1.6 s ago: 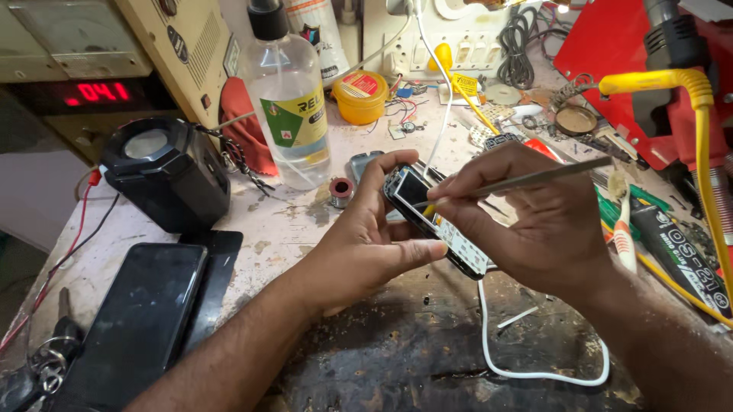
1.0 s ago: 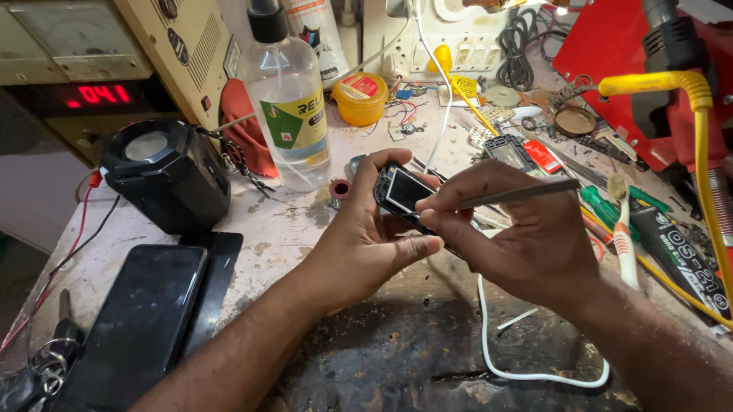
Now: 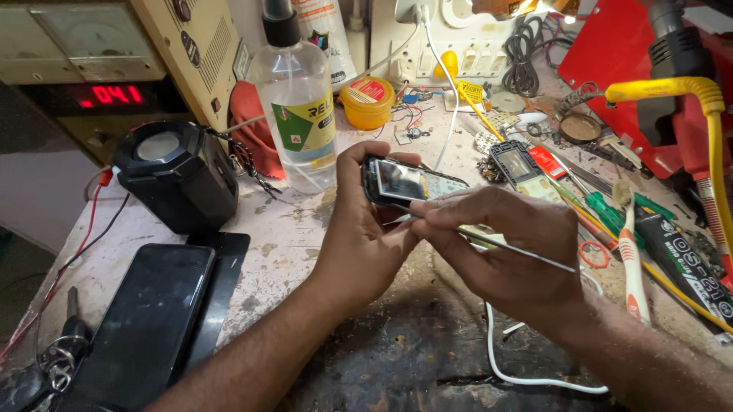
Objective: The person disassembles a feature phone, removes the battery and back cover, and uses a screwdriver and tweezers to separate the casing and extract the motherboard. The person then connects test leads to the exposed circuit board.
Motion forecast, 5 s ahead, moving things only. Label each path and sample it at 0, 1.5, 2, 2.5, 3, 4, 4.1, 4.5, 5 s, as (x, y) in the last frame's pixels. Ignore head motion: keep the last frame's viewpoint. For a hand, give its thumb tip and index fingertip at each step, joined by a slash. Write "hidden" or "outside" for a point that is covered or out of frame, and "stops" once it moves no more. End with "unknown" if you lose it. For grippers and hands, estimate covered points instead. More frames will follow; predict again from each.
metal tweezers: (487, 240) (561, 144) (550, 148) (513, 148) (524, 149) (452, 170) (446, 172) (443, 165) (434, 192)
blue phone motherboard with screen: (428, 187) (424, 242) (421, 248) (421, 268) (413, 268) (397, 226) (396, 223) (422, 213) (411, 246)
black phone casing frame: (412, 201) (427, 240) (420, 238) (426, 243) (416, 243) (390, 210) (389, 206) (404, 214) (387, 200)
left hand: (432, 223)/(389, 152) (412, 205)/(458, 187) (415, 197)/(456, 219) (424, 208)/(464, 234) (416, 219)/(456, 233) (397, 184)/(419, 183) (399, 183)/(416, 176) (446, 244)/(409, 176) (417, 199)/(389, 170)
right hand: (423, 227)/(433, 216) (484, 162)/(512, 138) (472, 183)/(490, 164) (490, 172)/(486, 164) (470, 188)/(479, 174) (475, 183)/(457, 172) (447, 210)/(433, 192) (449, 180)/(428, 194) (437, 205)/(420, 200)

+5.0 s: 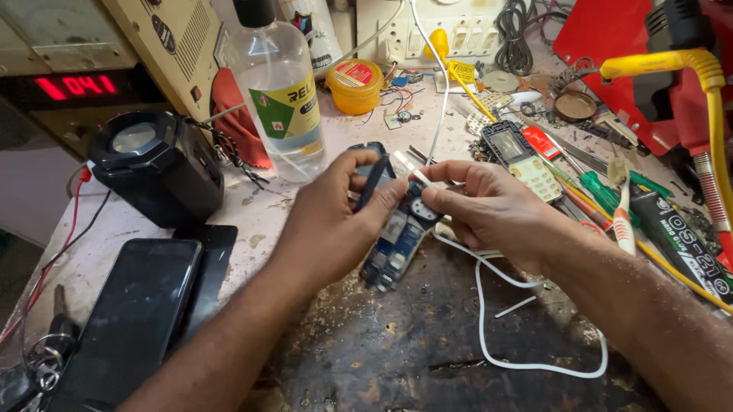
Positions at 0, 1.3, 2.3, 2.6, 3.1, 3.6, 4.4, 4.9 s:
metal tweezers: (421, 179) (432, 215) (436, 208) (426, 207) stops
blue phone motherboard with screen: (401, 235) (408, 285) (417, 266) (417, 269) (407, 268) (409, 267) (407, 215) (419, 205)
black phone casing frame: (371, 189) (284, 231) stops
left hand: (404, 186)/(376, 158) (410, 289)/(383, 246) (433, 300)/(399, 245) (415, 296)/(411, 214) (372, 313)/(387, 224) (372, 313)/(385, 218) (399, 188)/(382, 173) (425, 192)/(419, 168)
right hand: (425, 193)/(410, 188) (429, 260)/(417, 207) (446, 215)/(446, 185) (440, 261)/(424, 196) (436, 309)/(411, 224) (430, 291)/(424, 245) (418, 219)/(439, 217) (440, 173)/(433, 168)

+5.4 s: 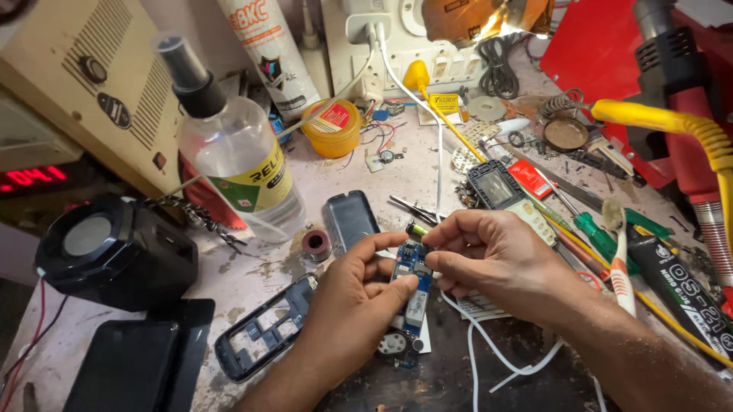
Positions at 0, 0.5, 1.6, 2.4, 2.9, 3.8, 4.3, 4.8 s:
blue phone motherboard with screen: (410, 298) (414, 322) (416, 341) stops
red and black test leads: (29, 341) (29, 341) (29, 341) (19, 318) (288, 357) (454, 307) (371, 291) (346, 283)
left hand: (412, 285)/(406, 242) (422, 298)/(408, 259) (360, 248)/(360, 234) (29, 315)/(25, 313) (158, 279)/(165, 267) (412, 338)/(417, 268) unknown
right hand: (428, 259)/(425, 253) (429, 278)/(424, 274) (471, 216)/(472, 205) (474, 219)/(473, 210) outside/(313, 341) (456, 297)/(450, 335) (482, 307)/(465, 334) (485, 257)/(459, 261)

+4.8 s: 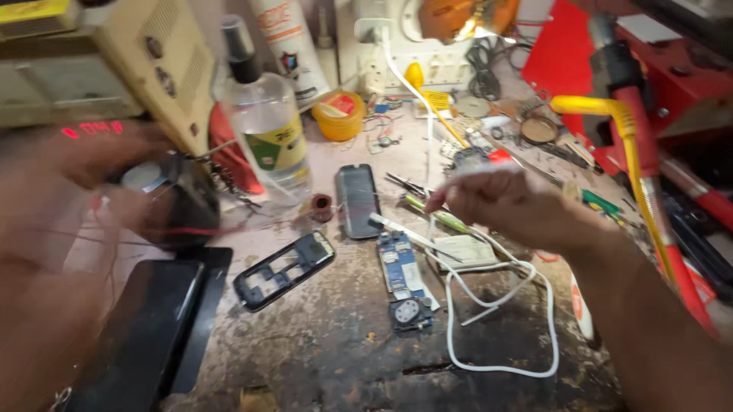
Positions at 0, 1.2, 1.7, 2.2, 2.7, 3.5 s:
red and black test leads: (332, 223) (362, 218) (370, 227) (363, 229) (348, 221) (352, 215)
phone battery with white label: (465, 252) (465, 252) (465, 252) (465, 252) (465, 252) (447, 214)
right hand: (447, 202)/(429, 211) (401, 222)/(383, 210) (384, 237)/(377, 219) (406, 215)/(402, 211) (454, 236)/(445, 220) (440, 218)/(443, 201)

